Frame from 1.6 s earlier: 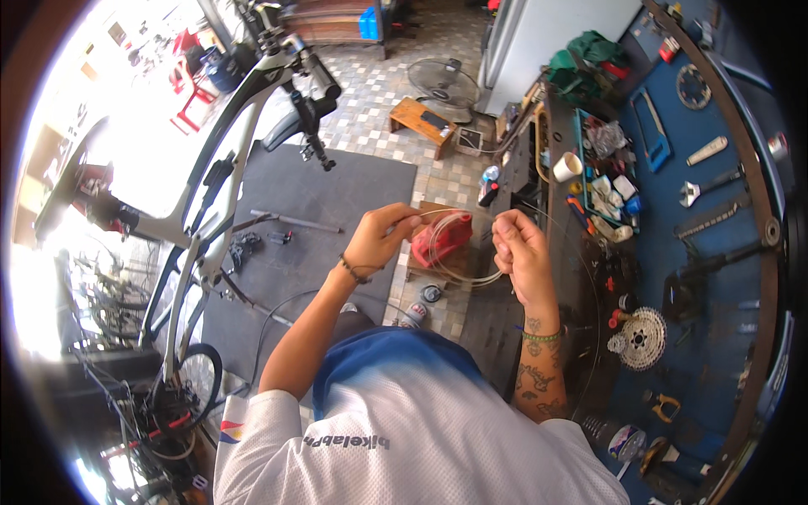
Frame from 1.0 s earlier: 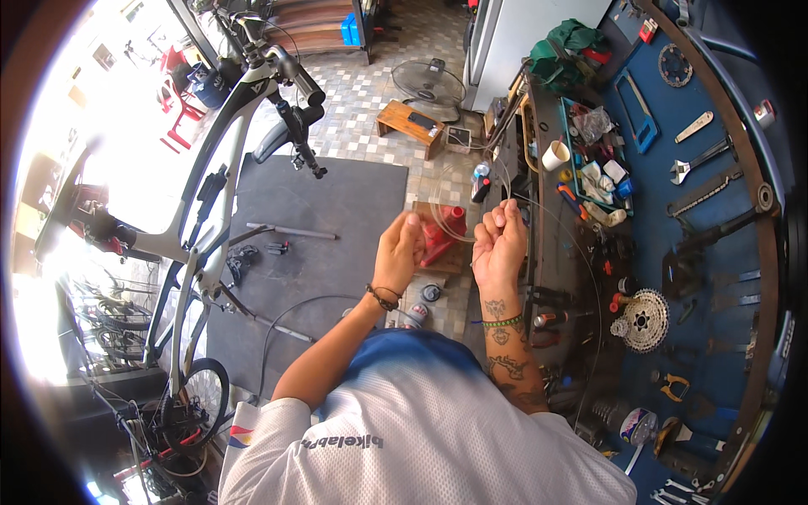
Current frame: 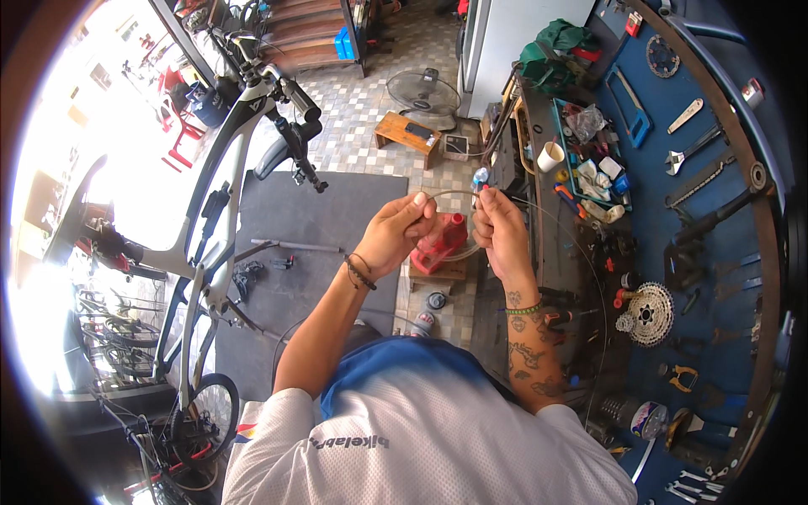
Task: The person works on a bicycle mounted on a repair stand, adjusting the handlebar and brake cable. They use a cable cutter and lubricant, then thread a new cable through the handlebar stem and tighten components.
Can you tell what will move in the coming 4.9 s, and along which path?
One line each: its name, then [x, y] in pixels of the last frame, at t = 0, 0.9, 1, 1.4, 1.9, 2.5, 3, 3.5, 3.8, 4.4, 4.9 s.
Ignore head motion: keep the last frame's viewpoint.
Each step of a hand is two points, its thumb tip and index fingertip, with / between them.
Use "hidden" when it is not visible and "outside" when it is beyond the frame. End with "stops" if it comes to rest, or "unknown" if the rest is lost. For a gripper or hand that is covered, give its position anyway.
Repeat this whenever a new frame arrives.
coil of silver cables: [452, 226] [456, 233] [443, 227] [445, 235] [407, 209] [442, 233] [346, 163] [324, 189] [352, 194] [373, 208] [388, 214]
left hand: [425, 195]/[433, 215] [420, 202]/[423, 224] [418, 195]/[422, 215] [411, 199]/[415, 217] [377, 191]/[389, 209] [403, 205]/[413, 220] [314, 173]/[334, 179] [272, 187]/[289, 192] [302, 190]/[316, 195] [328, 207]/[344, 209] [346, 213]/[362, 216]
right hand: [483, 194]/[478, 205] [490, 203]/[484, 223] [486, 204]/[472, 212] [469, 210]/[461, 205] [476, 217]/[473, 197] [450, 235]/[443, 236] [391, 286]/[375, 273] [464, 183]/[451, 184] [402, 203]/[387, 204] [408, 200]/[421, 192] [420, 187]/[419, 189]

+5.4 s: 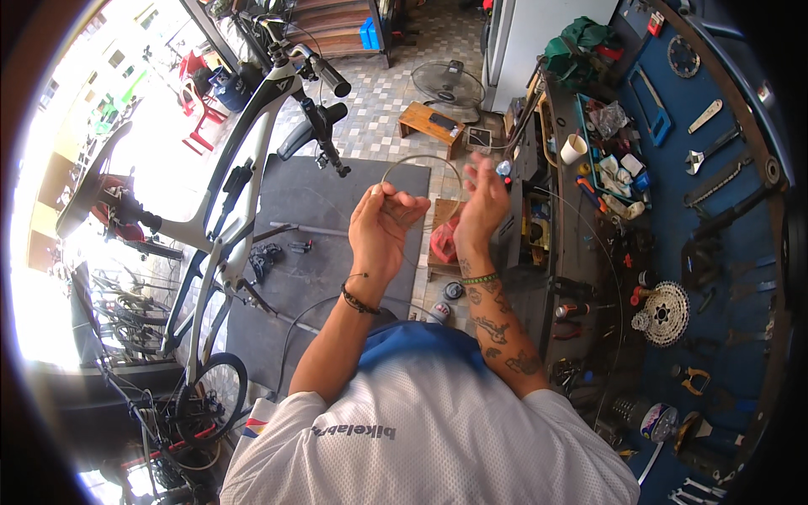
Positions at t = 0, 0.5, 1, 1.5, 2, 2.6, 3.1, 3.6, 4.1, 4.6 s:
coil of silver cables: [422, 191] [421, 186] [435, 201] [472, 223] [508, 270] [544, 289] [613, 280] hidden hidden hidden
single thin steel shift cable: hidden hidden hidden hidden hidden hidden hidden hidden [137, 215] [217, 289]
left hand: [379, 189]/[392, 192] [377, 182]/[389, 187] [398, 191]/[411, 200] [440, 201]/[449, 217] [500, 229]/[501, 243] [481, 241]/[484, 244] [237, 265]/[242, 260] [181, 281]/[192, 274] [274, 385]/[284, 386] [241, 338]/[254, 331]
right hand: [494, 163]/[478, 159] [487, 189]/[475, 182] [471, 194]/[482, 189] [550, 211]/[545, 208] [548, 243]/[520, 240] [572, 236]/[563, 233] [596, 233]/[615, 230] [270, 290]/[269, 270] [157, 221]/[160, 231] [248, 302]/[256, 309]

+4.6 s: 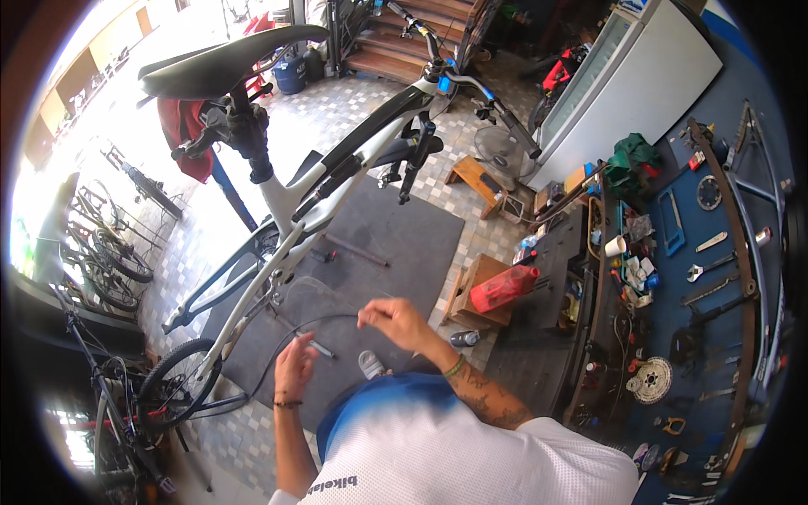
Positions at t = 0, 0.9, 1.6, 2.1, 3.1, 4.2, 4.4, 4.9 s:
single thin steel shift cable: [316, 284] [373, 320] [402, 238] [464, 175] [479, 130] [487, 127] stops
left hand: [296, 343]/[309, 338] [336, 304]/[356, 309] [411, 265]/[416, 281] [460, 167]/[465, 178] [452, 90]/[456, 80] [453, 97]/[461, 85] stops
right hand: [364, 311]/[364, 319] [389, 363]/[387, 367] [429, 258]/[424, 251] [485, 212]/[481, 203] [519, 159]/[522, 149] [520, 154]/[535, 144] [518, 153]/[535, 143] [519, 149]/[533, 137]

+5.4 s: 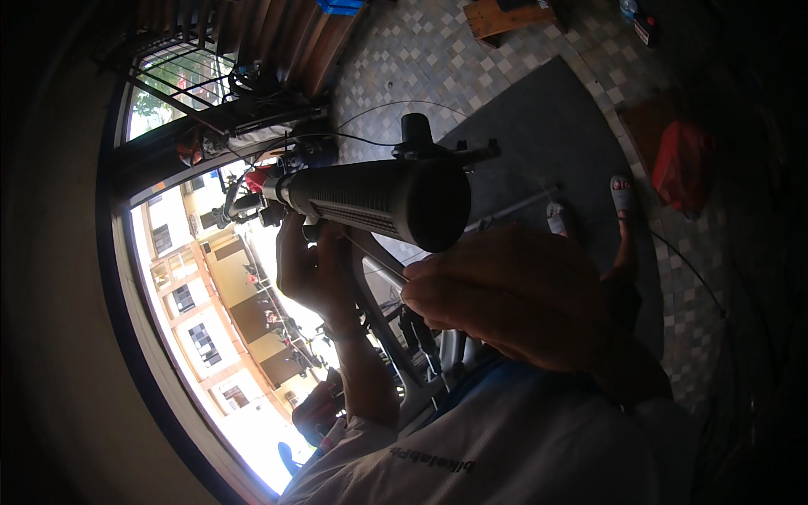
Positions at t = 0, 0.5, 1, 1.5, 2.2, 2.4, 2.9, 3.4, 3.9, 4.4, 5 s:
single thin steel shift cable: [376, 261] [369, 241] [361, 228] [365, 219] [344, 173] [351, 156] [384, 131] [438, 111] [421, 138] [459, 192] [492, 275]
black handlebar with blue tape: [269, 189] [271, 197] [270, 193] [270, 193] [268, 183] [271, 180] [278, 196] [285, 187] [289, 178] [300, 165] [300, 165]
left hand: [328, 222]/[299, 206] [329, 225]/[299, 205] [327, 220]/[298, 201] [326, 222]/[298, 204] [314, 198]/[303, 182] [316, 187]/[309, 170] [315, 177]/[318, 156] [326, 154]/[340, 131] [336, 151]/[348, 136] [490, 196]/[494, 199] [480, 260]/[488, 247]
right hand: [436, 323]/[410, 293] [424, 291]/[401, 245] [424, 272]/[405, 233] [416, 263]/[400, 222] [366, 196]/[351, 169] [354, 170]/[338, 145] [368, 157]/[351, 140] [398, 131]/[395, 109] [378, 151]/[364, 142] [418, 220]/[428, 182] [565, 318]/[569, 316]

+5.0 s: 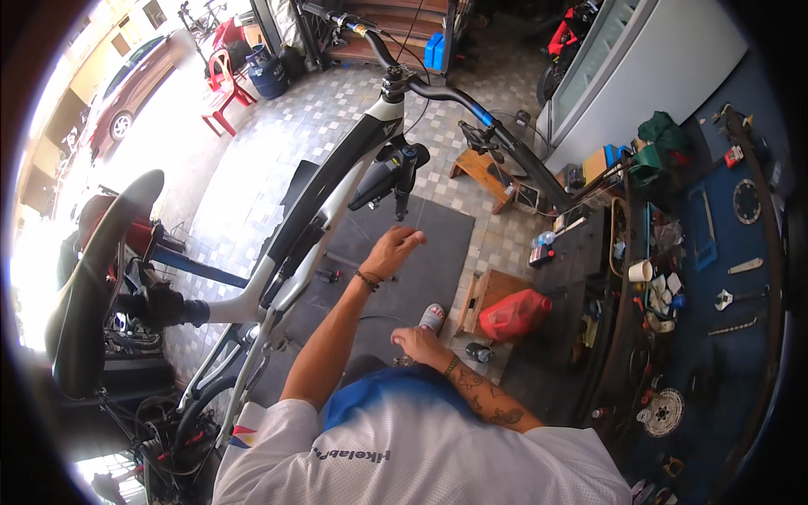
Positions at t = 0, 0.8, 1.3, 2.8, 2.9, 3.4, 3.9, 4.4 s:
single thin steel shift cable: [385, 259] [317, 318] [332, 310] [358, 303] [329, 301] [436, 189] [465, 113] [459, 117]
black handlebar with blue tape: [398, 80] [406, 76] [399, 81] [414, 69] [410, 68] [412, 75] [398, 80] [398, 85]
left hand: [416, 236]/[416, 237] [281, 418]/[286, 428] [290, 449]/[295, 457] [241, 490]/[247, 493] [228, 496]/[234, 499] [398, 249]/[406, 243] [453, 103]/[464, 111] [437, 104]/[444, 107]
right hand: [398, 334]/[397, 336] [404, 206]/[404, 208] [329, 162]/[347, 162] [518, 119]/[544, 107] [510, 114]/[539, 107] [507, 124]/[538, 113] [509, 129]/[533, 123] [510, 132]/[541, 138]

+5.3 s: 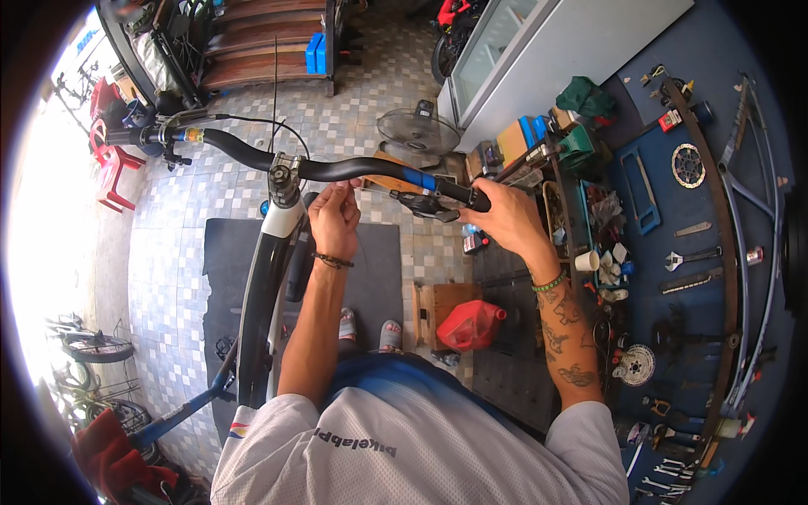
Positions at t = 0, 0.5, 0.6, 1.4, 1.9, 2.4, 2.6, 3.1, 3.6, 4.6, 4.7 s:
single thin steel shift cable: [371, 189] [366, 187] [367, 187] [366, 188] [366, 187] [367, 188] [369, 188] [368, 188] [367, 190] [354, 202] [350, 206]
left hand: [341, 181]/[353, 182] [336, 181]/[346, 181] [335, 181]/[345, 181] [335, 180]/[346, 183] [335, 180]/[346, 179] [337, 180]/[347, 181] [338, 180]/[349, 180] [336, 180]/[349, 181] [333, 180]/[346, 182] [323, 209]/[334, 209] [325, 217]/[335, 215]
right hand: [458, 215]/[476, 197] [454, 216]/[475, 197] [454, 220]/[474, 197] [444, 221]/[472, 204] [444, 220]/[475, 204] [446, 221]/[474, 204] [447, 222]/[476, 202] [455, 226]/[473, 199] [456, 221]/[475, 204] [446, 229]/[472, 206] [448, 224]/[476, 201]

